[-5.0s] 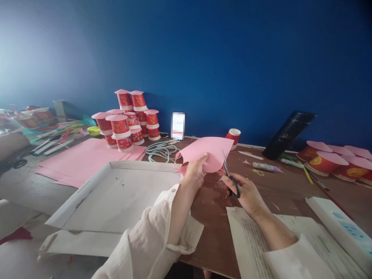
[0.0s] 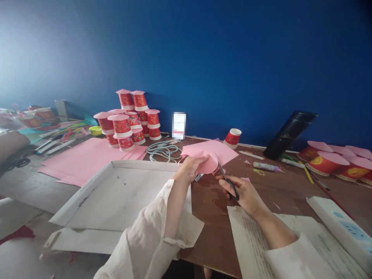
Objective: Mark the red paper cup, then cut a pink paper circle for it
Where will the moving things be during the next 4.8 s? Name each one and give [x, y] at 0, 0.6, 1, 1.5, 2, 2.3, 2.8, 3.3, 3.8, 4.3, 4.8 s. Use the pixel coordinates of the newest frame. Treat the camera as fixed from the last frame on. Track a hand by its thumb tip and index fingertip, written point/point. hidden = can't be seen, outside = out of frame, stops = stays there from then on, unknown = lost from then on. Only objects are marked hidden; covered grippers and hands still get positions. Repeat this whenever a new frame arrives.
black-handled scissors: [225, 177] [225, 178] [226, 179] [227, 180] [227, 180] [227, 180] [247, 171] [229, 175] stops
pink paper sheet: [212, 152] [211, 153] [212, 153] [214, 155] [214, 155] [214, 156] [251, 148] [232, 153] [224, 157] stops
left hand: [211, 153]/[209, 154] [211, 155]/[207, 153] [212, 156]/[208, 155] [213, 158]/[210, 158] [213, 158]/[210, 158] [212, 158]/[210, 158] [222, 154]/[221, 152] [217, 154]/[216, 161] [216, 157]/[211, 163] [218, 158]/[213, 165] [217, 159]/[212, 167]
right hand: [219, 180]/[216, 180] [220, 182]/[216, 182] [221, 182]/[217, 183] [221, 182]/[217, 182] [222, 183]/[217, 183] [222, 183]/[217, 183] [239, 168]/[234, 166] [222, 175]/[217, 173] [219, 178]/[216, 177] [221, 177]/[218, 180] [222, 176]/[219, 181]

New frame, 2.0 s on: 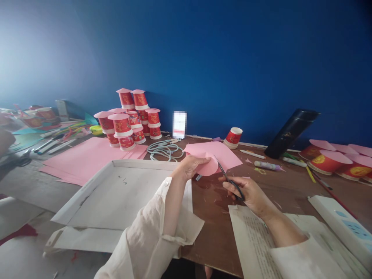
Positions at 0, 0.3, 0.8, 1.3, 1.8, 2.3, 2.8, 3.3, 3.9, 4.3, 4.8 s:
black-handled scissors: [228, 179] [228, 179] [248, 170] [230, 174] stops
pink paper sheet: [214, 154] [214, 155] [252, 147] [233, 152] [224, 156] stops
left hand: [214, 157]/[211, 157] [213, 157]/[210, 157] [223, 153]/[222, 151] [217, 153]/[216, 160] [217, 156]/[212, 162] [219, 157]/[214, 164] [218, 157]/[213, 166] [219, 157]/[214, 166] [219, 157]/[214, 164] stops
right hand: [223, 182]/[218, 182] [222, 182]/[218, 182] [240, 167]/[235, 165] [222, 174]/[218, 172] [220, 176]/[217, 175] [222, 175]/[219, 179] [223, 175]/[219, 180] [222, 175]/[222, 184] stops

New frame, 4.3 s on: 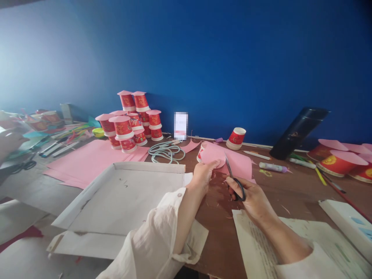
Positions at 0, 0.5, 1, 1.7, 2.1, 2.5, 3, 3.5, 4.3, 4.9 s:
right hand: [225, 179]/[226, 187] [226, 179]/[226, 188] [225, 178]/[222, 172] [229, 177]/[229, 187] [229, 178]/[229, 187] [229, 177]/[232, 190] stops

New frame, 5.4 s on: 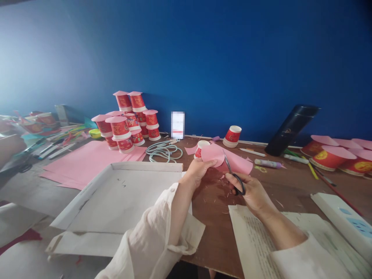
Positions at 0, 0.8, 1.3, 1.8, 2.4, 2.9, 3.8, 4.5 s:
pink paper sheet: [230, 160] [231, 160] [232, 160] [233, 161] [233, 161] [232, 161] [240, 162] [242, 162]

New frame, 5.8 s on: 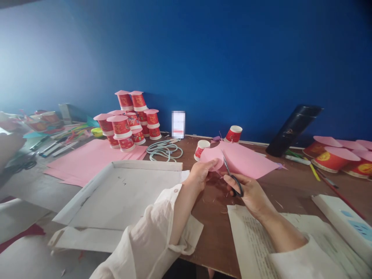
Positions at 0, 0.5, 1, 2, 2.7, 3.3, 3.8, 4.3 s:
pink paper sheet: [244, 160] [249, 164] [250, 164] [253, 164] [253, 166] [253, 166] [253, 165] [250, 160]
right hand: [224, 177]/[221, 179] [225, 176]/[226, 186] [225, 175]/[228, 188] [225, 176]/[226, 184] [226, 175]/[228, 185] [227, 176]/[227, 182] stops

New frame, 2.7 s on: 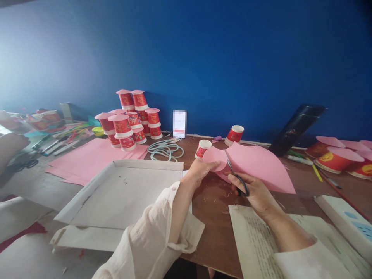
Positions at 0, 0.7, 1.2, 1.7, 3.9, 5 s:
pink paper sheet: [255, 166] [255, 166] [255, 165] [252, 160] [257, 165] [283, 182]

